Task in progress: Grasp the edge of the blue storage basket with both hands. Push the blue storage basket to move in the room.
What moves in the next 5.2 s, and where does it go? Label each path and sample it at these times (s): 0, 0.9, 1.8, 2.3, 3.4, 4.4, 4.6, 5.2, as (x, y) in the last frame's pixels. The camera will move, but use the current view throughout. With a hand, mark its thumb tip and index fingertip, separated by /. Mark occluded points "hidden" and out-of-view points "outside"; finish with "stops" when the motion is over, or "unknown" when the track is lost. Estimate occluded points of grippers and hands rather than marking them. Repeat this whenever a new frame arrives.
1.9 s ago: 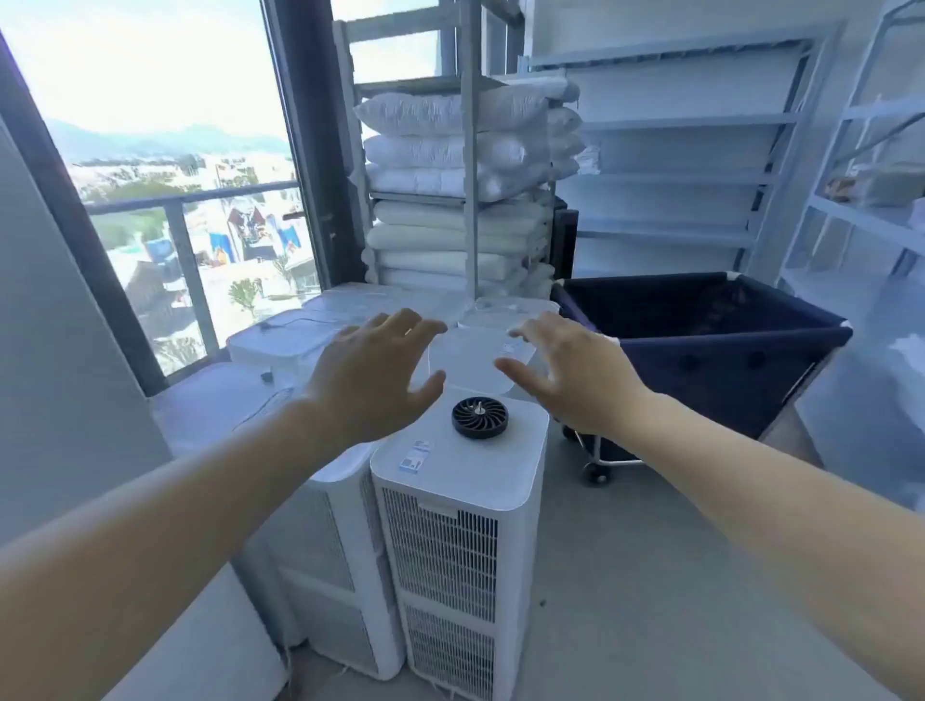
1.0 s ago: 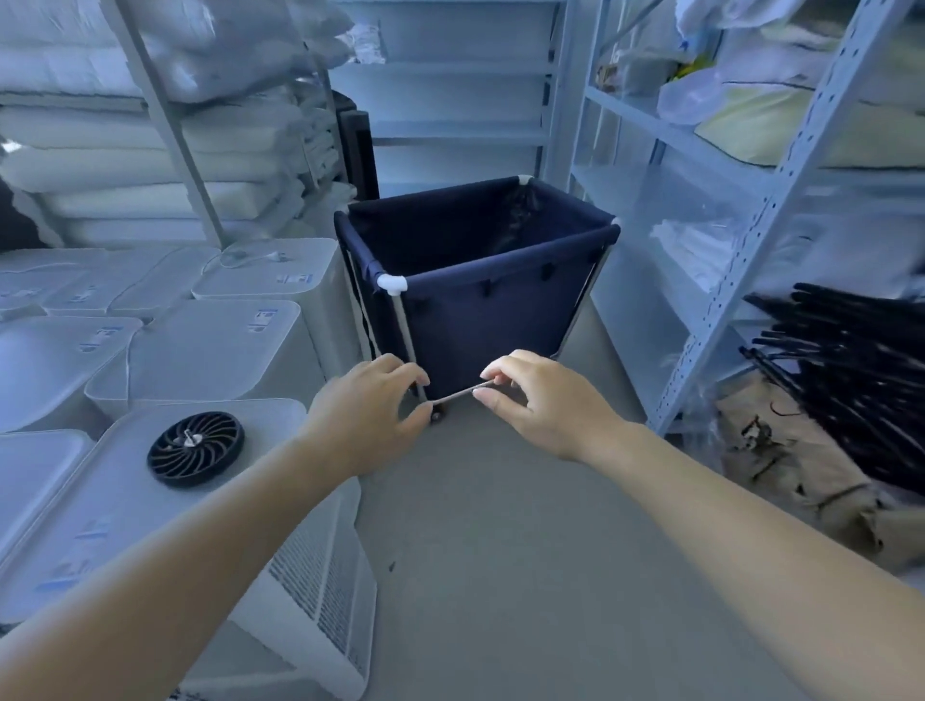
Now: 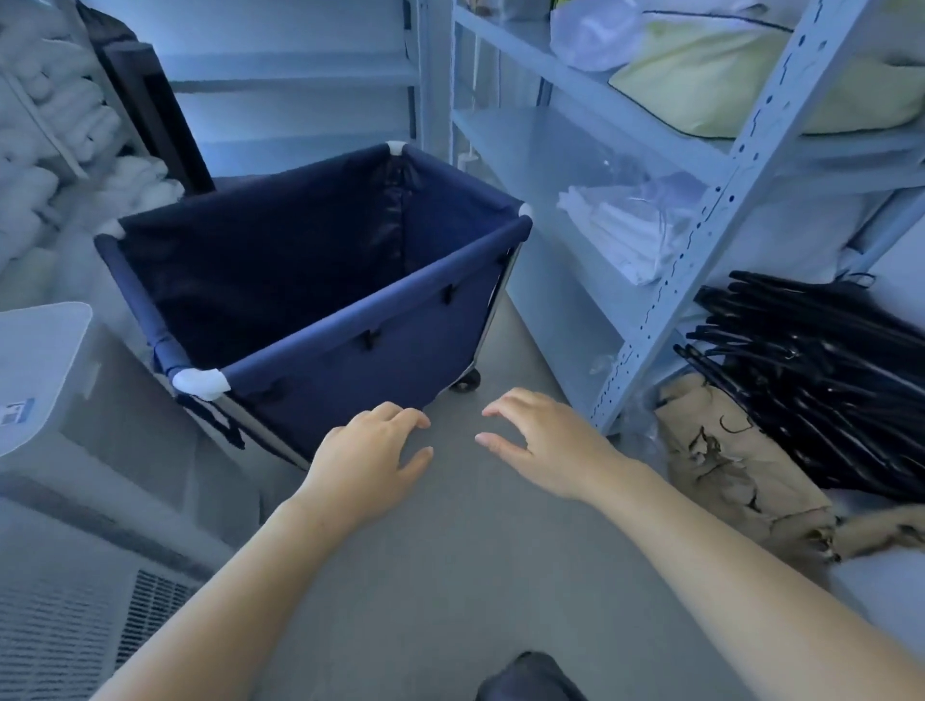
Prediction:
navy blue fabric laundry cart: (321, 296) (321, 296) (345, 276) (347, 277) (330, 266) (332, 240) (330, 235) (328, 247)
left hand: (430, 440)/(429, 415) (522, 228)/(518, 219) (471, 251)/(461, 247) (466, 252)/(460, 250) (454, 219)/(446, 214) (436, 164)/(432, 163) (430, 146)/(424, 147) (418, 150)/(400, 148)
right hand: (479, 430)/(481, 410) (552, 214)/(548, 216) (489, 236)/(485, 225) (501, 231)/(488, 232) (483, 207)/(467, 200) (458, 152)/(450, 153) (451, 140)/(443, 141) (425, 142)/(416, 143)

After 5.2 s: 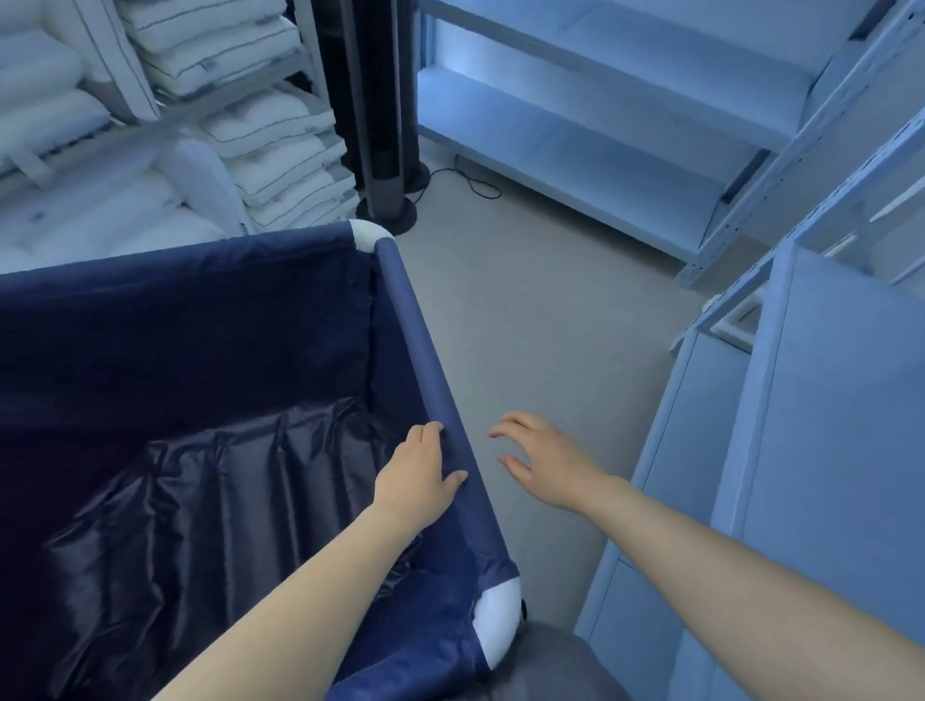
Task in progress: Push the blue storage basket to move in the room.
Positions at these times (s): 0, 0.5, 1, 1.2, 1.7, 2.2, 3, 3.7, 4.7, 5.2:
navy blue fabric laundry cart: (217, 470) (215, 463) (203, 477) (219, 476) (298, 401) (353, 368) (467, 275) (502, 185) (555, 102) (536, 75)
left hand: (463, 466)/(439, 422) (469, 438)/(434, 416) (464, 432)/(433, 417) (453, 411)/(428, 417) (451, 401)/(430, 420) (505, 399)/(468, 408) (577, 296)/(558, 312) (587, 205)/(572, 212) (610, 123)/(600, 132) (583, 92)/(575, 99)
right hand: (501, 453)/(490, 432) (472, 383)/(447, 363) (454, 380)/(425, 367) (435, 377)/(411, 360) (443, 355)/(410, 356) (474, 335)/(442, 337) (539, 251)/(513, 261) (536, 173)/(523, 186) (559, 106)/(552, 118) (533, 78)/(522, 89)

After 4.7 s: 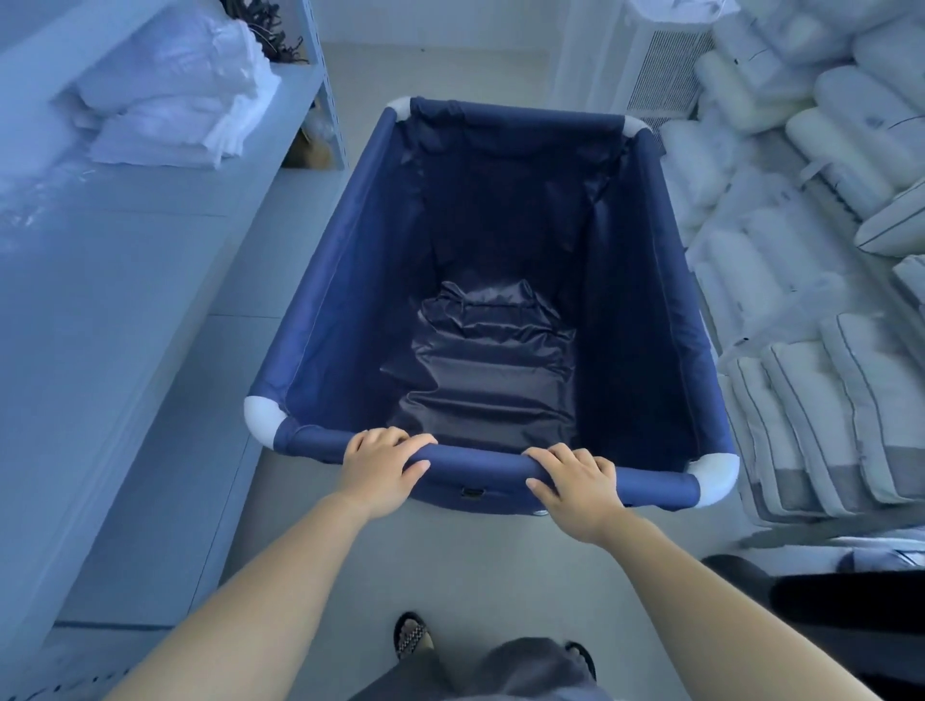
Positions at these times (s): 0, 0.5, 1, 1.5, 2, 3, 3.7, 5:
navy blue fabric laundry cart: (499, 304) (569, 362) (631, 393) (631, 377) (603, 322) (564, 191) (549, 148) (467, 67)
left hand: (423, 455)/(433, 436) (516, 550)/(517, 521) (616, 603)/(597, 567) (640, 607)/(602, 584) (615, 522)/(586, 507) (575, 323)/(554, 314) (552, 263)/(534, 260) (464, 153)/(451, 153)
right hand: (532, 474)/(526, 452) (636, 548)/(631, 517) (725, 583)/(715, 550) (710, 584)/(710, 557) (671, 501)/(680, 484) (651, 302)/(645, 293) (625, 240)/(618, 237) (524, 140)/(524, 143)

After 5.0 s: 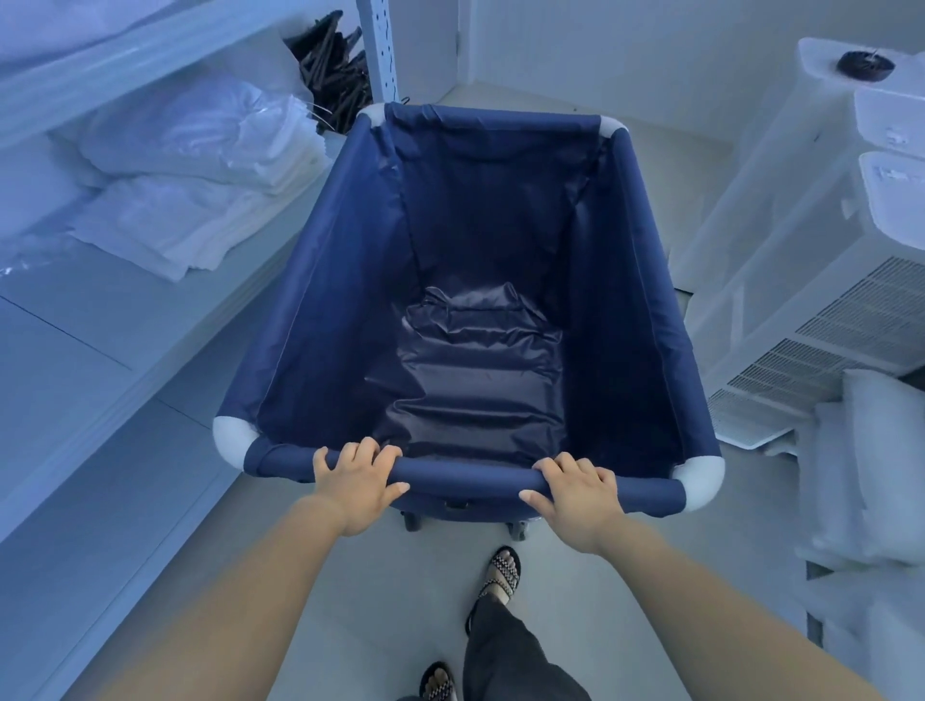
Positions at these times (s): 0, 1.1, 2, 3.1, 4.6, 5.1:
navy blue fabric laundry cart: (477, 311) (492, 235) (397, 324) (425, 233) (450, 127) (497, 102)
left hand: (402, 476)/(394, 450) (439, 366)/(450, 348) (283, 478)/(291, 457) (314, 345)/(323, 335) (368, 209)/(377, 208) (418, 179)/(431, 177)
right hand: (523, 486)/(534, 466) (556, 369)/(566, 355) (393, 521)/(427, 501) (402, 384)/(427, 379) (432, 230)/(448, 238) (488, 195)/(500, 204)

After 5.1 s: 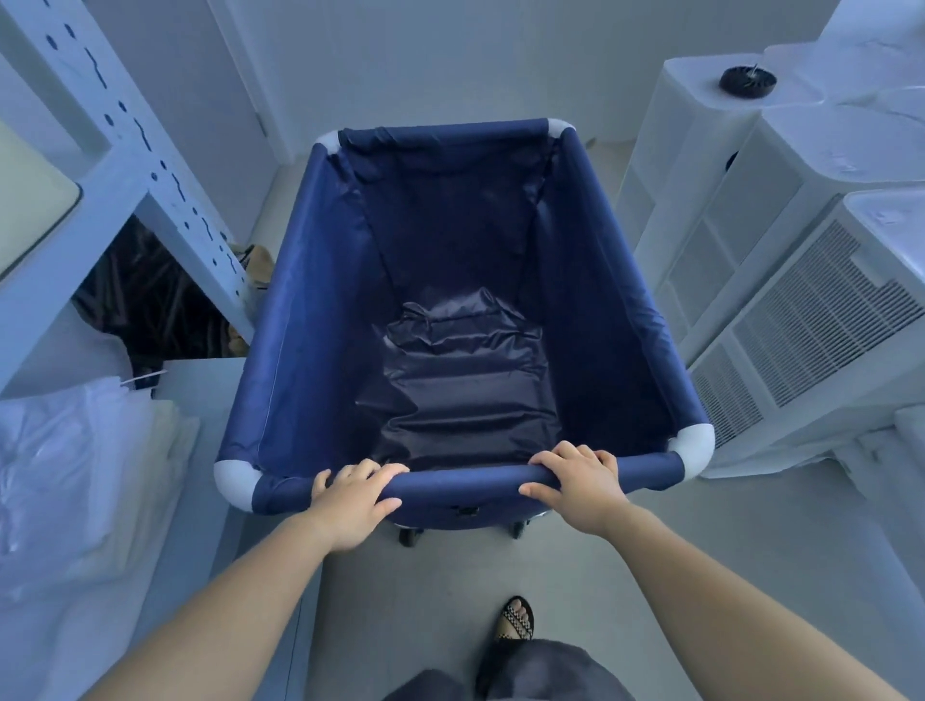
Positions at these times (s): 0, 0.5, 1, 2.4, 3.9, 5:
navy blue fabric laundry cart: (455, 318) (475, 265) (468, 212) (441, 104) (390, 39) (365, 20)
left hand: (394, 491)/(404, 465) (418, 409)/(422, 387) (431, 351)/(434, 333) (428, 205)/(416, 193) (348, 96)/(348, 99) (316, 67)/(321, 67)
right hand: (521, 478)/(529, 465) (552, 395)/(553, 373) (546, 328)/(550, 318) (492, 181)/(505, 184) (398, 99)/(414, 107) (347, 73)/(364, 86)

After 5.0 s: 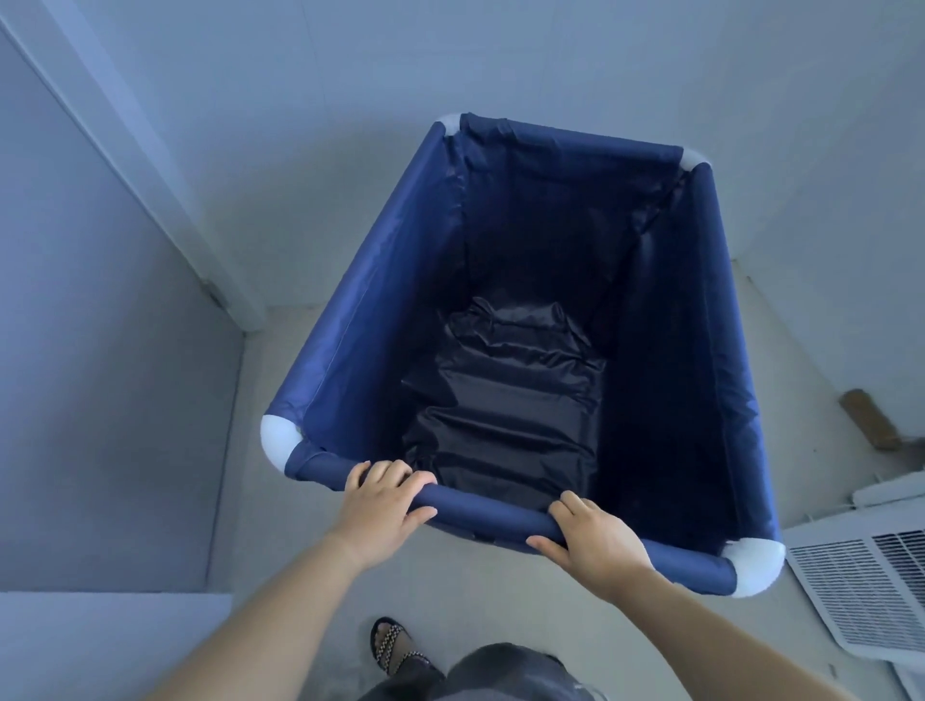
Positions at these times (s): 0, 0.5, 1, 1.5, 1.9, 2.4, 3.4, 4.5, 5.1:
navy blue fabric laundry cart: (535, 344) (497, 294) (484, 242) (460, 226) (405, 216) (382, 203) (445, 181) (379, 159) (444, 143)
left hand: (432, 500)/(433, 474) (368, 425)/(376, 395) (355, 339)/(368, 321) (336, 321)/(346, 320) (293, 289)/(283, 294) (254, 257)/(246, 266) (310, 212)/(305, 224) (268, 185)/(269, 196) (349, 175)/(342, 179)
right hand: (528, 535)/(551, 523) (449, 463)/(480, 462) (419, 373)/(449, 385) (397, 354)/(428, 381) (348, 326)/(362, 366) (272, 313)/(310, 339) (321, 263)/(348, 294) (257, 223)/(284, 257) (340, 203)/(361, 235)

